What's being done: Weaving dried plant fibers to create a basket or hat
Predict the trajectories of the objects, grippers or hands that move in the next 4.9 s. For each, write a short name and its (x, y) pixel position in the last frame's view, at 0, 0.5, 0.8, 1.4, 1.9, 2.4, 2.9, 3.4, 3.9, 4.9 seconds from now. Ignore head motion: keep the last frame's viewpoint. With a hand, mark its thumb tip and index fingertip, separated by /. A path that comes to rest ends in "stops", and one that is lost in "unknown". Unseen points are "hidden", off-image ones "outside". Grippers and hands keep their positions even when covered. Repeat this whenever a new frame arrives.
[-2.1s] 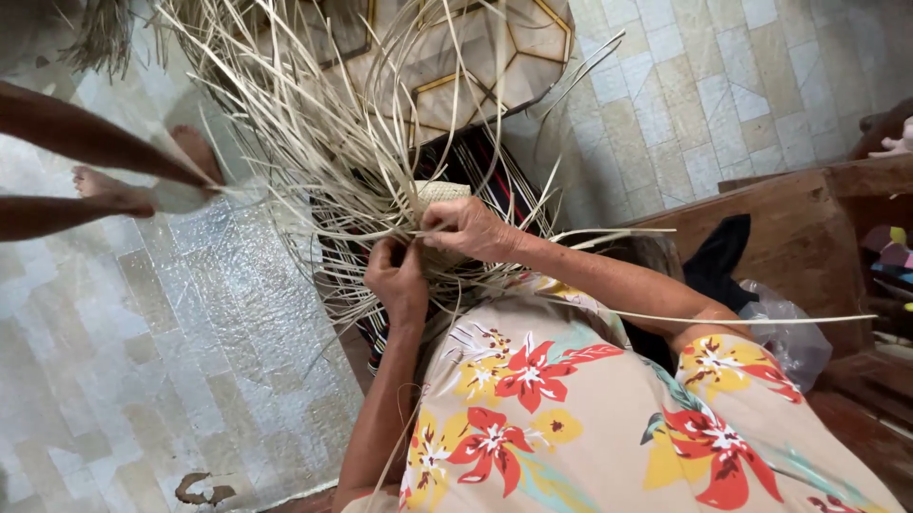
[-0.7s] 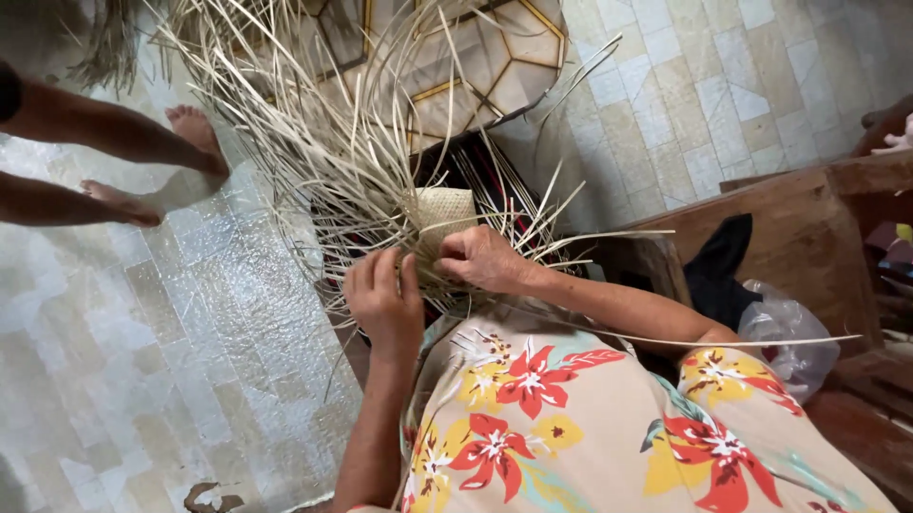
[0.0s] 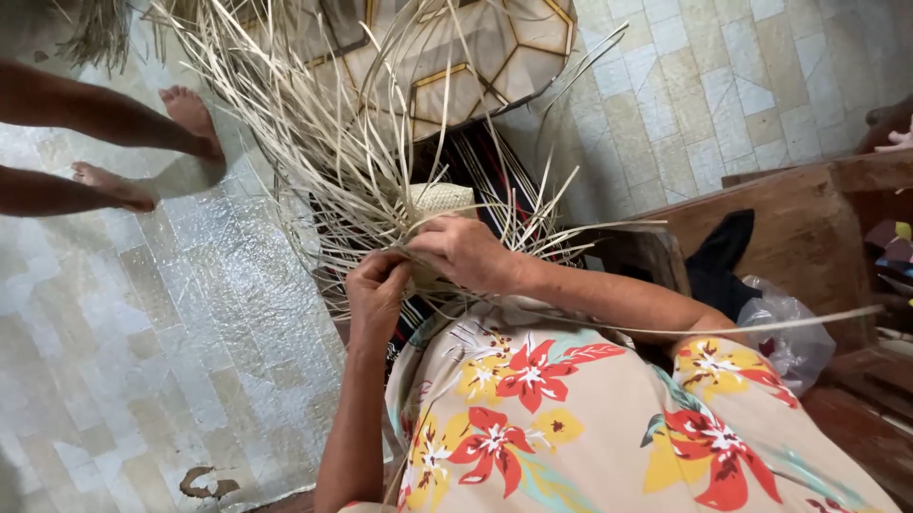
right hand: (412, 253)/(406, 247) (416, 262)/(417, 260) (431, 289)/(431, 287) (441, 267)/(437, 270) (430, 245)/(403, 248) (427, 266)/(430, 264) (431, 256)/(434, 254) (446, 258)/(435, 256) (434, 250)/(427, 244) (445, 260)/(444, 257)

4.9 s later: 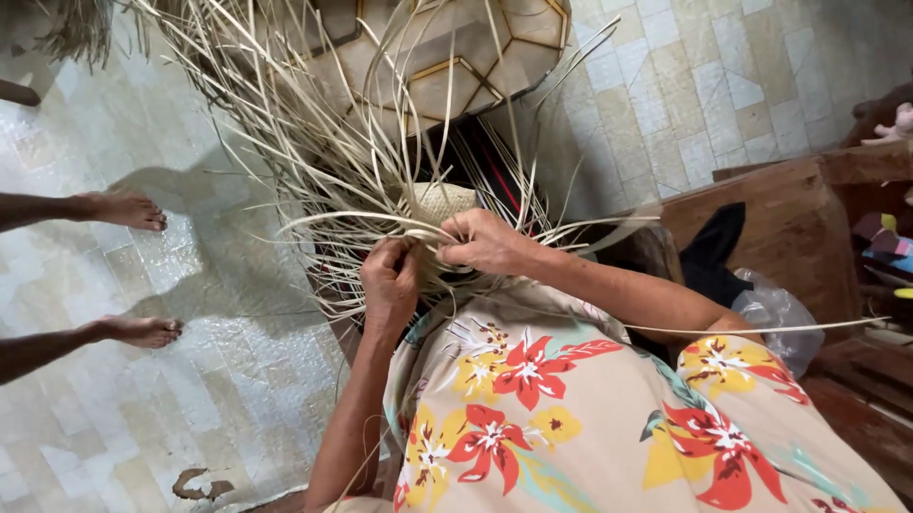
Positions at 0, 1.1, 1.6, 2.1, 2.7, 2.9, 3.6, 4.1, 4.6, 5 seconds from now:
left hand: (415, 242)/(416, 252) (411, 243)/(417, 252) (413, 235)/(415, 256) (425, 232)/(423, 233) (344, 189)/(353, 202) (298, 158)/(266, 156) (397, 245)/(407, 250) (391, 249)/(394, 246) (392, 245)/(399, 242) (418, 229)/(412, 234)
right hand: (438, 256)/(437, 254) (409, 237)/(403, 228) (448, 264)/(453, 259) (501, 350)/(454, 329) (460, 281)/(458, 277) (458, 287)/(458, 283) (489, 232)/(505, 247) (420, 254)/(445, 263) (430, 258)/(429, 257) (420, 244)/(425, 235)

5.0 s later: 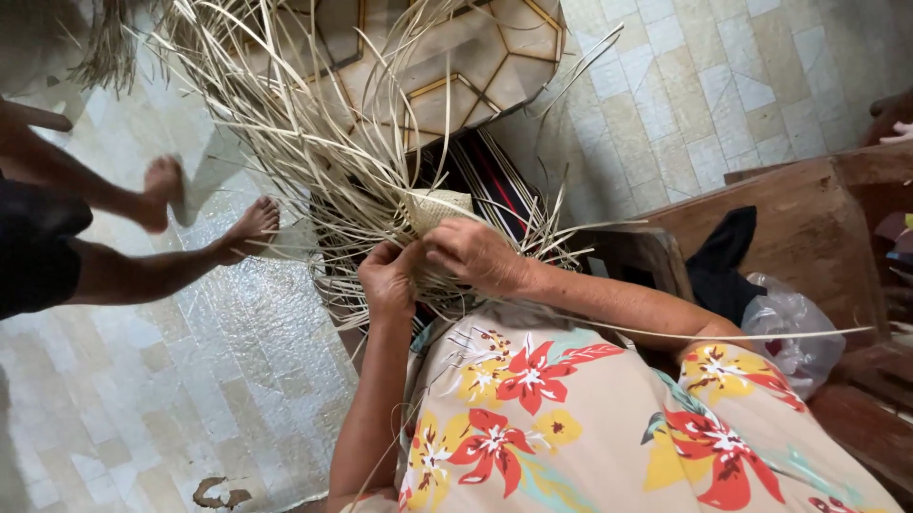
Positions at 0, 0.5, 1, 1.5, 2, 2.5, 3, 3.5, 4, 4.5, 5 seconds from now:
left hand: (421, 239)/(415, 244) (409, 237)/(408, 243) (409, 238)/(411, 244) (415, 227)/(414, 249) (440, 298)/(440, 290) (399, 258)/(400, 260) (400, 257)/(403, 255) (399, 258)/(408, 254) (411, 257)/(418, 263) (411, 260)/(415, 264) (401, 255)/(412, 263)
right hand: (422, 254)/(427, 246) (423, 234)/(404, 233) (418, 245)/(415, 235) (381, 391)/(385, 386) (432, 239)/(435, 232) (427, 271)/(436, 267) (394, 263)/(392, 256) (426, 282)/(428, 284) (427, 274)/(455, 280) (416, 256)/(396, 251) (427, 283)/(428, 279)

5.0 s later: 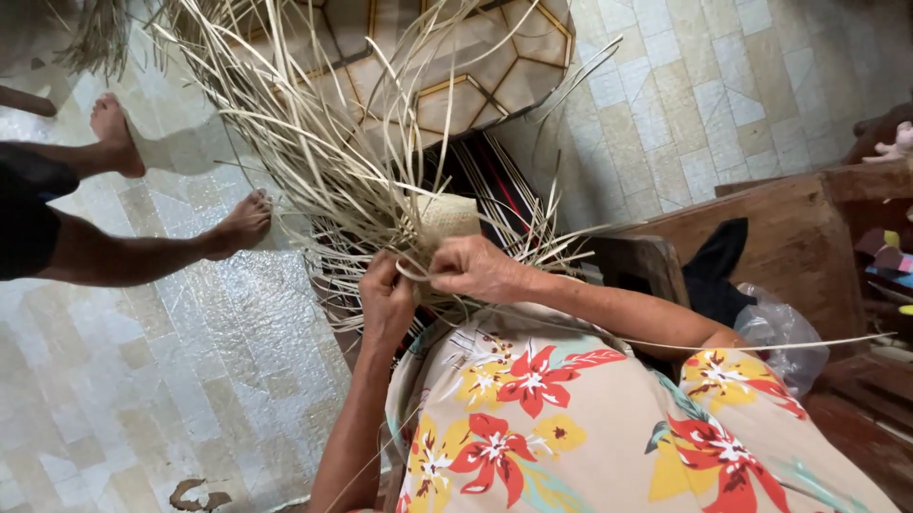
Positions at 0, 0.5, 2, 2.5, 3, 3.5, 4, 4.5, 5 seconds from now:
left hand: (408, 254)/(418, 263) (411, 257)/(417, 272) (422, 255)/(427, 264) (431, 254)/(419, 285) (427, 255)/(420, 280) (430, 249)/(430, 270) (427, 243)/(428, 253) (432, 249)/(429, 251) (314, 162)/(262, 159)
right hand: (432, 284)/(434, 280) (446, 275)/(460, 283) (447, 279)/(468, 291) (438, 261)/(437, 271) (419, 253)/(426, 249) (460, 275)/(483, 278) (549, 305)/(518, 225) (454, 282)/(459, 277) (452, 287)/(458, 287)

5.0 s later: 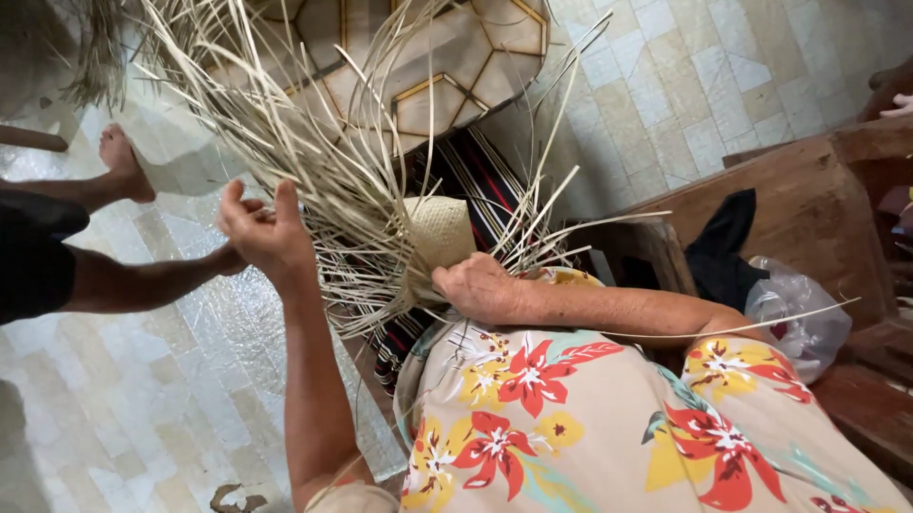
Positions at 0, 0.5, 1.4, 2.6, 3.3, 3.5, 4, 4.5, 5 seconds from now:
left hand: (291, 182)/(241, 183) (394, 262)/(401, 269) (421, 246)/(412, 254) (391, 258)/(399, 286) (377, 271)/(375, 265) (413, 266)/(388, 281) (396, 266)/(390, 273) (396, 274)/(402, 274) (397, 275)/(399, 277)
right hand: (443, 290)/(448, 289) (444, 284)/(446, 280) (423, 262)/(416, 251) (380, 326)/(347, 284) (421, 284)/(428, 280) (416, 287)/(420, 284) (419, 286)/(429, 283) (424, 289)/(430, 281) (391, 289)/(397, 284)

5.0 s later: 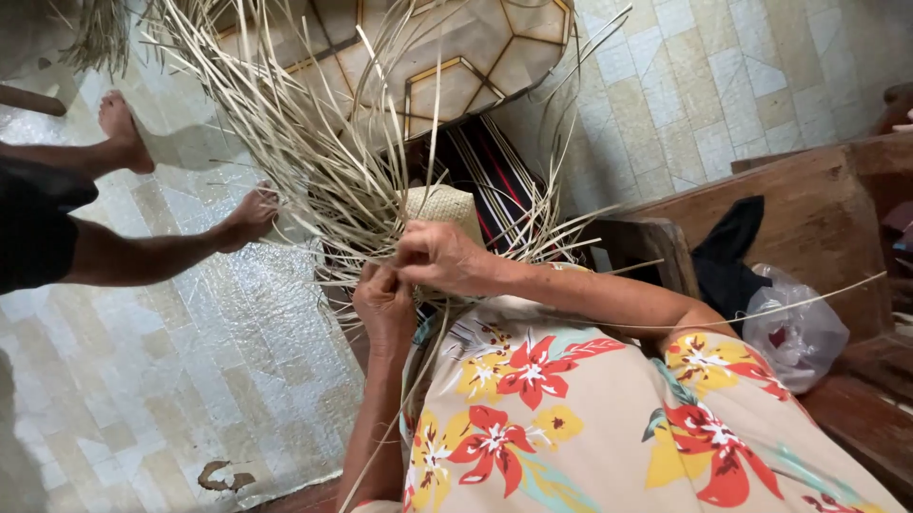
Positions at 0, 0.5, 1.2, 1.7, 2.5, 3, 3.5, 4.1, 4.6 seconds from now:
right hand: (400, 275)/(405, 270) (416, 265)/(433, 265) (431, 262)/(426, 270) (415, 265)/(414, 249) (442, 268)/(437, 268) (423, 252)/(412, 247) (431, 280)/(433, 274) (441, 260)/(432, 259) (418, 253)/(427, 249)

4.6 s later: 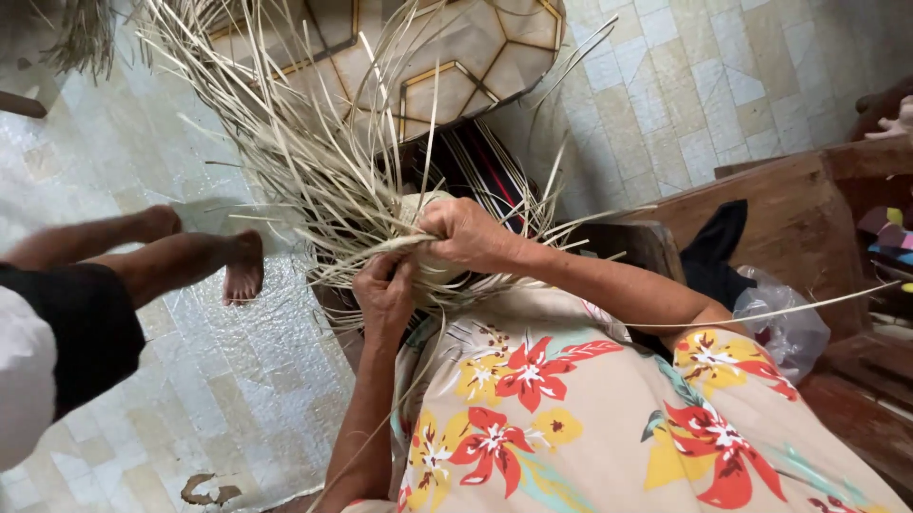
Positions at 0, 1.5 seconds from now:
left hand: (406, 247)/(410, 251) (377, 217)/(382, 215)
right hand: (416, 253)/(426, 250) (458, 285)/(456, 283)

